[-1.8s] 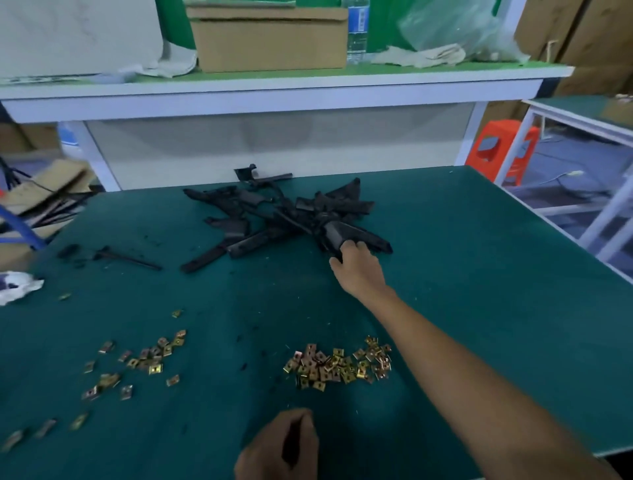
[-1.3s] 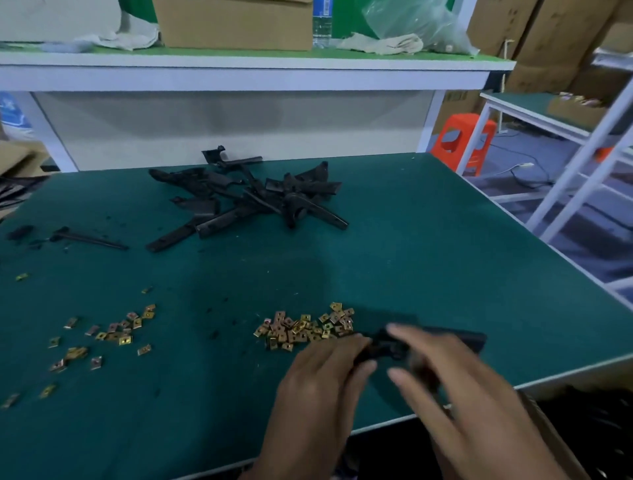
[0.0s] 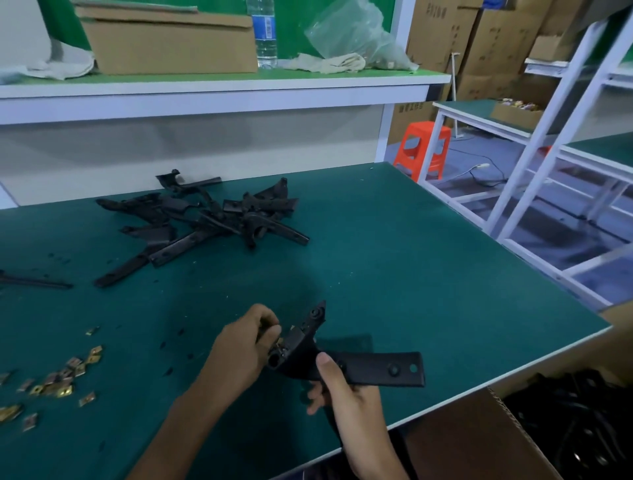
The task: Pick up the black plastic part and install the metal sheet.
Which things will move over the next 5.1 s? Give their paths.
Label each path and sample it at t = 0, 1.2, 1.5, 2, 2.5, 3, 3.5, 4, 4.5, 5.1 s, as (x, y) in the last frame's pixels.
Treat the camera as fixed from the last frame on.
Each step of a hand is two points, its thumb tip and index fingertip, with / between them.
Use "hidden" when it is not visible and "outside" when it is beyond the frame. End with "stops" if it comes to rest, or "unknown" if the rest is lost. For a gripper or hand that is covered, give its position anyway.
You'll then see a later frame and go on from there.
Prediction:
black L-shaped plastic part: (341, 365) (312, 368) (309, 369) (307, 368) (323, 362) (326, 359) (320, 363) stops
small brass metal clip: hidden (243, 366) (245, 371) (245, 384) (272, 366) stops
small brass metal clip: hidden hidden hidden hidden hidden hidden (224, 354) (234, 355) (238, 351) (240, 350)
left hand: (276, 324)/(275, 326) (236, 367)/(246, 356) (241, 369)/(246, 359) (242, 385)/(246, 364) (267, 324)/(280, 326) (270, 338)/(271, 334) (223, 350)/(239, 344) (225, 353)/(242, 344) (231, 353)/(244, 345) (235, 355)/(240, 344)
right hand: (315, 353)/(313, 374) (286, 364)/(293, 390) (285, 362)/(297, 395) (285, 368)/(296, 401) (295, 355)/(305, 390) (297, 351)/(297, 380) stops

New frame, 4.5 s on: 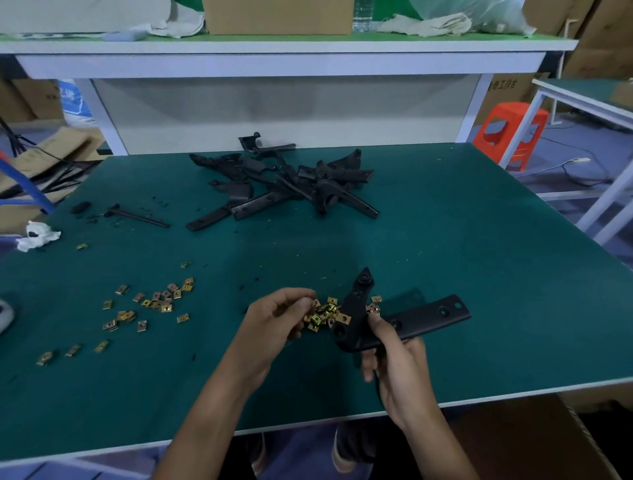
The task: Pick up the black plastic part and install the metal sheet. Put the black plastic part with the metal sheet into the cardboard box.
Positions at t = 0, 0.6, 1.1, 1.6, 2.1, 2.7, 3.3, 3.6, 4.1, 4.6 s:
black L-shaped plastic part: (393, 325) (393, 325) (393, 324) (381, 329) (378, 330) (376, 331) (389, 335) (532, 416) hidden hidden
small brass metal clip: (342, 318) (343, 318) (342, 317) (329, 333) (324, 338) (324, 340) (414, 357) (466, 366) hidden hidden
small brass metal clip: (312, 302) (313, 302) (309, 299) (332, 298) (328, 299) (329, 304) (344, 304) (498, 352) hidden hidden
left hand: (305, 303)/(318, 297) (308, 305)/(313, 297) (310, 298)/(310, 288) (331, 296)/(334, 288) (327, 301)/(330, 293) (330, 304)/(328, 293) (341, 305)/(345, 295) (364, 319)/(381, 320) (297, 328)/(309, 325) (261, 335)/(268, 334)
right hand: (367, 316)/(368, 344) (366, 315)/(365, 341) (368, 317)/(368, 345) (357, 323)/(370, 353) (351, 323)/(360, 349) (353, 325)/(365, 358) (358, 327)/(358, 351) (501, 398)/(490, 402) (632, 415)/(606, 405) (358, 215)/(369, 200)

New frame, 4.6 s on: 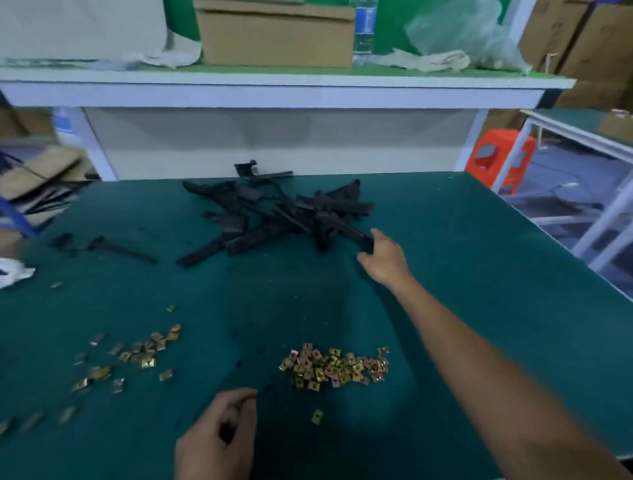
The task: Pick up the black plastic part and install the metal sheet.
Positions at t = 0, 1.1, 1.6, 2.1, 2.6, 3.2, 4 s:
black L-shaped plastic part: (348, 232) (410, 412) (393, 410) (393, 413) (388, 415) (396, 410) (406, 406)
small brass metal clip: (316, 417) hidden hidden (321, 403) (322, 427) (342, 432) (359, 415)
left hand: (254, 399)/(263, 401) (318, 405)/(322, 390) (308, 384)/(328, 374) (322, 405)/(332, 388) (322, 438)/(321, 408) (343, 433)/(348, 390) (347, 353)/(347, 350)
right hand: (360, 251)/(370, 234) (395, 401)/(382, 400) (378, 402)/(370, 393) (374, 404)/(371, 405) (366, 409)/(367, 412) (366, 401)/(369, 407) (379, 396)/(388, 402)

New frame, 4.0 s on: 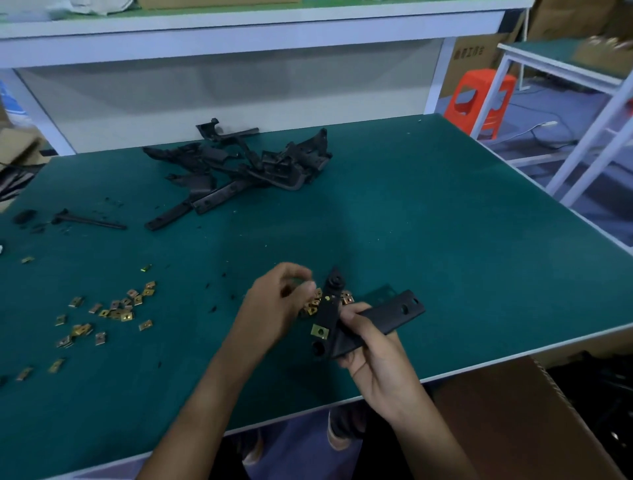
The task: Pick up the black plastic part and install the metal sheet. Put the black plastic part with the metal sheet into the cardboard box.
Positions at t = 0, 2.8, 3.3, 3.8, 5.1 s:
black L-shaped plastic part: (307, 159) (307, 159) (308, 160) (327, 247) (357, 318)
left hand: (310, 285)/(310, 283) (236, 346)/(238, 344) unknown
right hand: (337, 315)/(344, 317) (340, 217)/(336, 212) (302, 177)/(320, 173) (320, 198)/(315, 212) (349, 307)/(345, 295)

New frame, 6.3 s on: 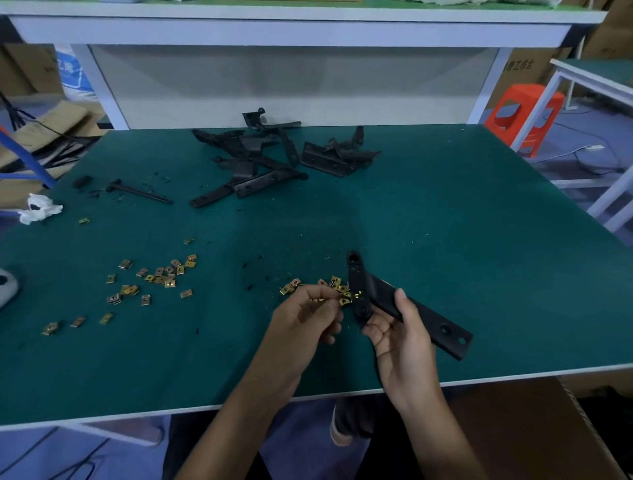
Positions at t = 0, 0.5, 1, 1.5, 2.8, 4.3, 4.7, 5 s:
black L-shaped plastic part: (401, 307) (395, 306) (385, 304) (382, 305) (395, 306) (450, 391) outside hidden
small brass metal clip: (337, 299) (340, 301) (335, 304) (332, 305) (348, 307) (402, 389) hidden hidden
small brass metal clip: hidden hidden hidden hidden (332, 276) (408, 352) hidden hidden
left hand: (335, 307)/(342, 300) (331, 305)/(339, 300) (330, 305)/(326, 296) (328, 300)/(334, 298) (324, 270)/(334, 273) (405, 354)/(415, 363) (409, 329)/(410, 364) (278, 284)/(289, 321)
right hand: (393, 291)/(368, 289) (383, 296)/(366, 289) (369, 297)/(360, 288) (367, 298)/(359, 285) (384, 295)/(366, 291) (453, 382)/(446, 362) outside (550, 366)/(545, 352)

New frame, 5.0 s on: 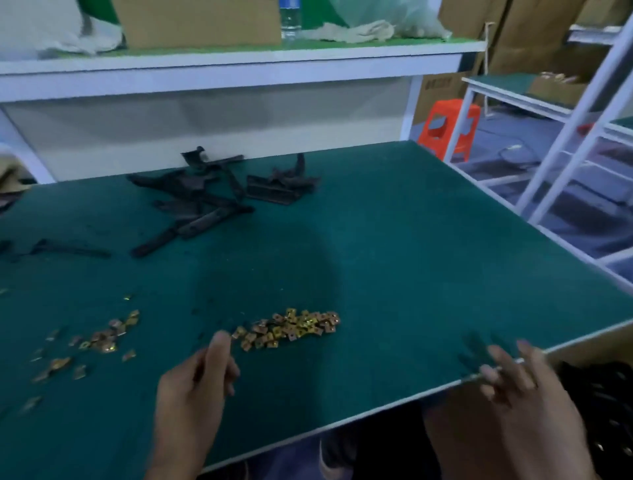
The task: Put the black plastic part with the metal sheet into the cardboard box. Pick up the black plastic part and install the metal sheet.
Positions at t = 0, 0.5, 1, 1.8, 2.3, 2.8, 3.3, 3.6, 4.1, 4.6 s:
black L-shaped plastic part: (294, 179) (294, 179) (297, 200) (305, 248) (335, 344) (347, 361) (330, 348) (344, 346) (341, 346) (339, 344)
black L-shaped plastic part: (272, 191) (272, 191) (275, 206) (283, 243) (304, 242) stops
small brass metal clip: hidden hidden hidden hidden hidden hidden (234, 332) (244, 337) (276, 355) (281, 355)

